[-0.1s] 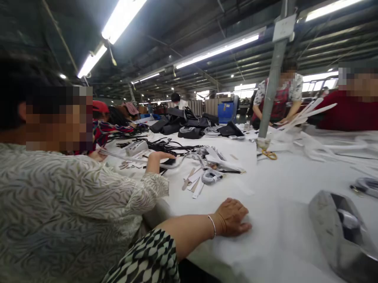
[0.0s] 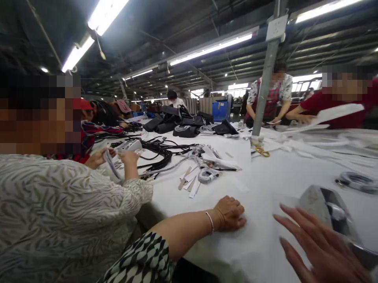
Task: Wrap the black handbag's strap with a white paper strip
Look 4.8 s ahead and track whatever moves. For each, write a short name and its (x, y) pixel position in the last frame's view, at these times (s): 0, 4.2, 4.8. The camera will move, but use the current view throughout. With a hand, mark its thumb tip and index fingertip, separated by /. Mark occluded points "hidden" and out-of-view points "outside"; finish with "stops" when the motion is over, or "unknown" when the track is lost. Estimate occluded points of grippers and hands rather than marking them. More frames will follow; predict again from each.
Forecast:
black handbag: hidden (248, 124) (245, 201)

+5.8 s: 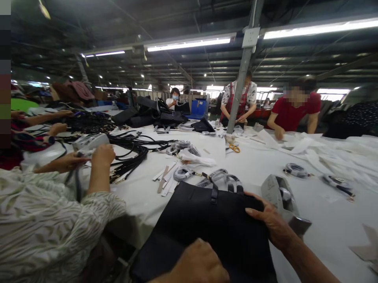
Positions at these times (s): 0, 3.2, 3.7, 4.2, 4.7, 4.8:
black handbag: (207, 228) (231, 187) (220, 178) (226, 185) (229, 185) (228, 182)
gray tape dispenser: (283, 204) (291, 202) (293, 205) (295, 207) stops

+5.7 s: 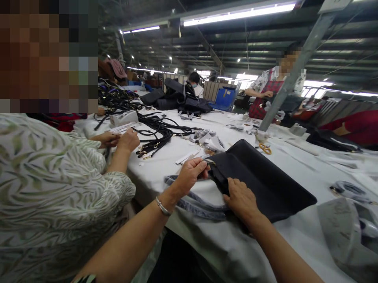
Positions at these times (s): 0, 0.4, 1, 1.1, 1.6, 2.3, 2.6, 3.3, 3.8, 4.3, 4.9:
black handbag: (260, 182) (263, 179) (266, 179) (266, 180) (266, 184) (264, 183) (267, 186) (266, 184) (270, 184) stops
left hand: (209, 162)/(209, 170) (218, 154)/(215, 161) (234, 197)/(227, 204) (235, 198)/(230, 205) (237, 208)/(229, 216) (222, 233)/(225, 238) (234, 249)/(238, 259) outside (230, 249)/(231, 243) (249, 247)/(239, 248) (235, 217)/(237, 219)
right hand: (227, 193)/(228, 182) (255, 179)/(250, 178) (282, 190)/(277, 188) (281, 195)/(278, 192) (291, 261)/(294, 275) (283, 249)/(280, 250) (259, 268)/(247, 248) (290, 233)/(279, 227) (266, 256)/(259, 241) outside outside

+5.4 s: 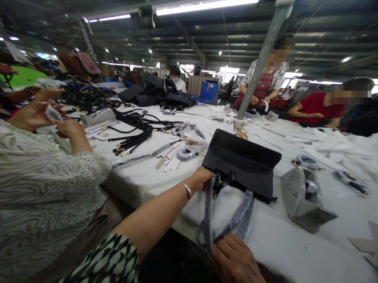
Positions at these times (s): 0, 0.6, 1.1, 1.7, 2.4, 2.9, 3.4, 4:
black handbag: (242, 164) (241, 166) (242, 162) (243, 163) (240, 167) (235, 160) (236, 152) (239, 152)
left hand: (215, 174)/(214, 175) (211, 237)/(208, 234) (185, 191)/(184, 191) (233, 185)/(229, 181) (218, 218)/(214, 217) (225, 180)/(222, 183) (218, 174)/(218, 180) (218, 177)/(221, 184)
right hand: (217, 248)/(212, 252) (216, 249)/(212, 253) (241, 269)/(230, 260) (241, 188)/(238, 188) (220, 180)/(225, 186) (231, 168)/(230, 171) (215, 154)/(218, 152) unknown

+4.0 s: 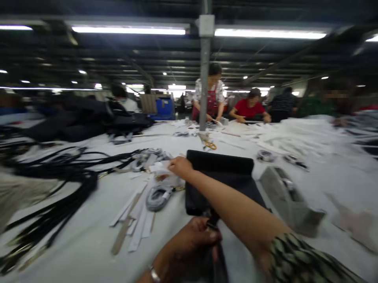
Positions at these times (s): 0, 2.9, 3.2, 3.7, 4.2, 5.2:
black handbag: (223, 182) (210, 181) (208, 188) (227, 191) (242, 202) (232, 205)
white paper strip: hidden hidden (177, 156) outside outside outside
left hand: (217, 239)/(220, 241) (213, 239)/(217, 235) (211, 237)/(219, 237) (226, 240)/(227, 236) (253, 272)/(258, 273) (240, 257)/(245, 259)

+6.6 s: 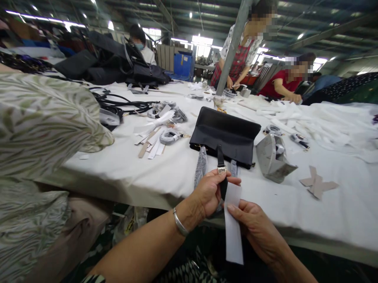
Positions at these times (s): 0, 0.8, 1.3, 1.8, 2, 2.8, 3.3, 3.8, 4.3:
white paper strip: (233, 223) (240, 235) (236, 231) (238, 225) (241, 216) (242, 210) (241, 206) (232, 202) (235, 201)
left hand: (225, 173)/(228, 174) (227, 169)/(230, 171) (225, 170)/(228, 172) (229, 172)/(231, 174) (233, 174)/(235, 177) (234, 163)/(225, 169) (233, 168)/(227, 170) (228, 171)/(218, 171) (228, 168)/(221, 166)
right hand: (228, 205)/(223, 207) (228, 220)/(228, 229) (225, 216)/(232, 231) (228, 207)/(230, 220) (229, 196)/(232, 208) (231, 190)/(230, 200) (231, 182)/(231, 192) (228, 176)/(227, 187) (230, 175)/(228, 175)

